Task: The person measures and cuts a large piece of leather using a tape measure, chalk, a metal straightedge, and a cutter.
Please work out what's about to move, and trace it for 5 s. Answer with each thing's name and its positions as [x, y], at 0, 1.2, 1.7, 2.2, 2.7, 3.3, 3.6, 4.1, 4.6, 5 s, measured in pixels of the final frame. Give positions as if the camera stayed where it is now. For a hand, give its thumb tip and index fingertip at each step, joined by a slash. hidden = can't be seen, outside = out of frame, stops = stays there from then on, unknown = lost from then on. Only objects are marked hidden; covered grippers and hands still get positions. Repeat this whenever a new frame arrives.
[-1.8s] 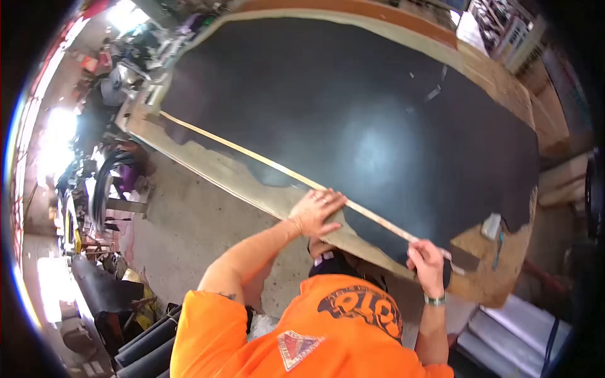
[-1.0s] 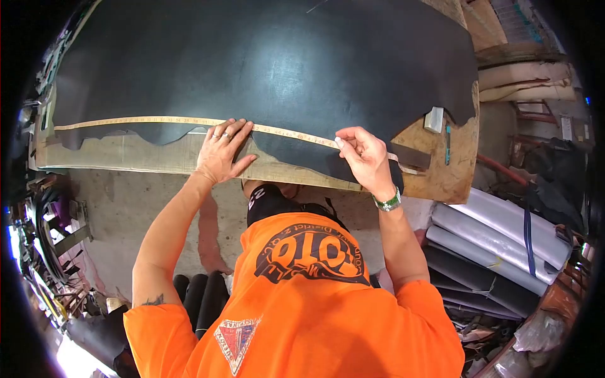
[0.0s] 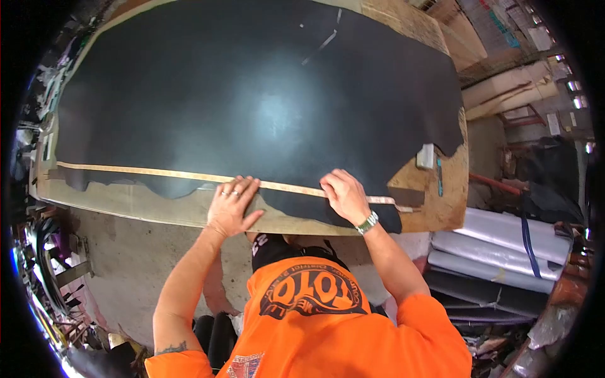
yellow tape measure: [225, 179] [220, 179] [212, 177] [177, 176] [216, 178] [211, 178] [207, 177] [213, 176] [217, 177] [211, 175]
small white chalk: hidden hidden hidden hidden [371, 120] [320, 173] hidden hidden hidden hidden
left hand: [260, 213]/[257, 180] [261, 213]/[257, 180] [261, 211]/[257, 179] [258, 210]/[254, 179] [261, 210]/[257, 179] [258, 207]/[254, 178] [256, 207]/[254, 180] [258, 208]/[256, 179] [259, 208]/[256, 178] [258, 195]/[258, 179]
right hand: [328, 185]/[328, 184] [324, 178]/[325, 178] [308, 110]/[309, 109] [299, 55]/[300, 52] [374, 121]/[371, 116] [321, 172]/[322, 167] [311, 80]/[313, 78] [305, 61]/[306, 60] [311, 107]/[312, 108] [315, 195]/[312, 194]

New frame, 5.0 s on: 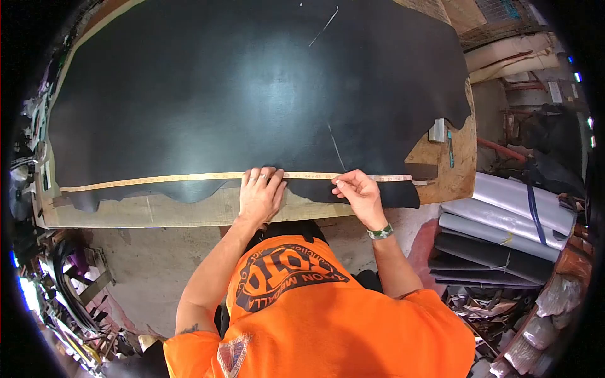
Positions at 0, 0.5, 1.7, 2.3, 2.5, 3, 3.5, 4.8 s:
yellow tape measure: [234, 175] [138, 185] [170, 121] [181, 115] [183, 116] [226, 111] [232, 108] hidden
left hand: [284, 187]/[283, 171] [122, 180]/[110, 173] [65, 150]/[59, 150] [60, 149]/[56, 151] [61, 148]/[57, 150] [81, 136]/[78, 131] [279, 123]/[280, 97] [309, 294]/[305, 293]
right hand: [341, 182]/[338, 181] [309, 184]/[312, 192] [245, 108]/[260, 104] [291, 120]/[311, 104] [290, 121]/[311, 103] [274, 132]/[281, 125] [268, 193]/[264, 197] [399, 279]/[391, 283]

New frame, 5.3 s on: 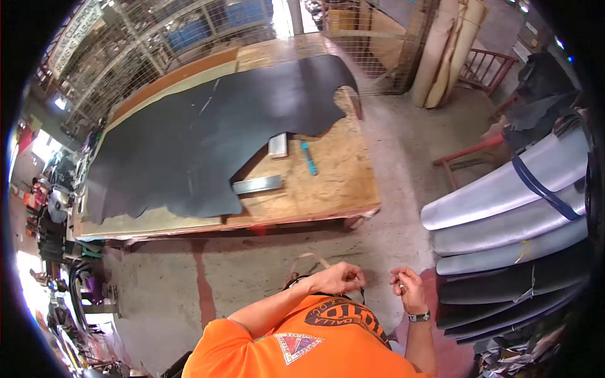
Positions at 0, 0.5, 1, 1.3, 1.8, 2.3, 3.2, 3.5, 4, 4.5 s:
yellow tape measure: [320, 260] [446, 210] [438, 145] [416, 118] [374, 89] [376, 79] [384, 63] [375, 43] [313, 72] [256, 103]
left hand: [359, 286]/[362, 286] [443, 211]/[440, 211] [425, 145]/[422, 148] [403, 116]/[400, 122] [364, 95]/[356, 100] [371, 92]/[375, 97] [397, 59]/[400, 65] [367, 33]/[366, 37] [304, 72]/[303, 78] [206, 152]/[203, 156]
right hand: [400, 275]/[393, 272] [451, 209]/[452, 214] [460, 142]/[461, 145] [434, 112]/[437, 114] [390, 78]/[393, 79] [377, 62]/[378, 62] [370, 54]/[368, 56] [365, 29]/[364, 34] [332, 45]/[334, 45] [314, 58]/[317, 58]

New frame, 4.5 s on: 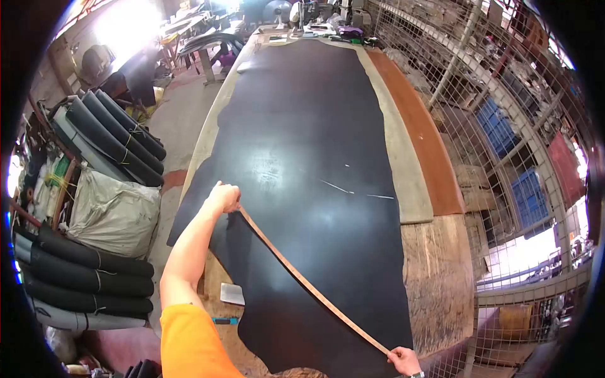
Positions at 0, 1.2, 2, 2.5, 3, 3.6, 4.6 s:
yellow tape measure: [298, 276] [279, 223] [282, 227] [294, 241] [328, 281] [370, 330] [379, 332]
left hand: [237, 207]/[235, 202] [247, 170]/[237, 159] [242, 164]/[230, 155] [318, 282]/[308, 262] [324, 287]/[319, 271] [325, 282]/[318, 266] [338, 292]/[331, 275]
right hand: [390, 354]/[390, 356] [359, 324]/[360, 327] [358, 319]/[359, 323] [358, 319]/[359, 323] [373, 337]/[373, 340] [407, 375]/[405, 374] [416, 373]/[415, 366]

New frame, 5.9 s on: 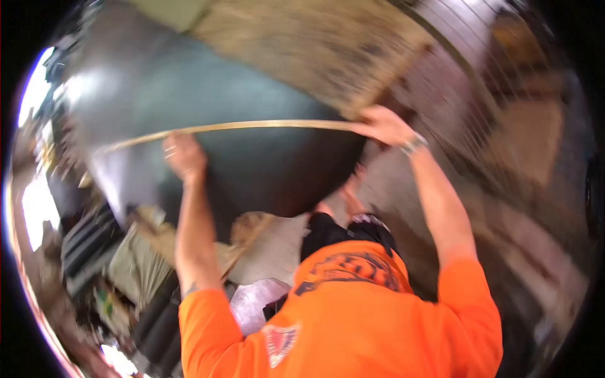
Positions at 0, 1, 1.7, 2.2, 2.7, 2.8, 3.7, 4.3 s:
yellow tape measure: [232, 126] [158, 135] [150, 142] stops
left hand: [193, 138]/[182, 133] [120, 145]/[114, 145] [110, 155]/[105, 155] [108, 158]/[102, 160] [110, 159]/[103, 158] [109, 159]/[103, 159] [119, 157]/[111, 159] [116, 161]/[109, 164]
right hand: [354, 129]/[364, 127] [367, 131]/[375, 132] [358, 134]/[366, 132] [353, 132]/[362, 132] [360, 130]/[370, 133] [362, 130]/[373, 132] [354, 133]/[364, 131] [357, 133]/[365, 130]

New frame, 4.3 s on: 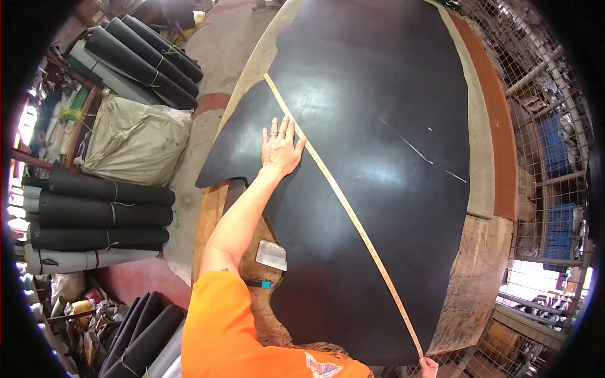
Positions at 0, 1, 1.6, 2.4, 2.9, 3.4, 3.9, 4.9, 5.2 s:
yellow tape measure: [347, 207] [377, 258] [386, 286] [383, 293] [380, 290] [355, 241] [352, 233] [373, 271] [361, 248]
left hand: [303, 140]/[290, 119] [308, 147]/[306, 139] [301, 131]/[290, 110] [301, 136]/[290, 115] [299, 137]/[291, 126] [305, 149]/[293, 122] [304, 149]/[289, 118] [293, 145]/[295, 134] [302, 144]/[288, 118]

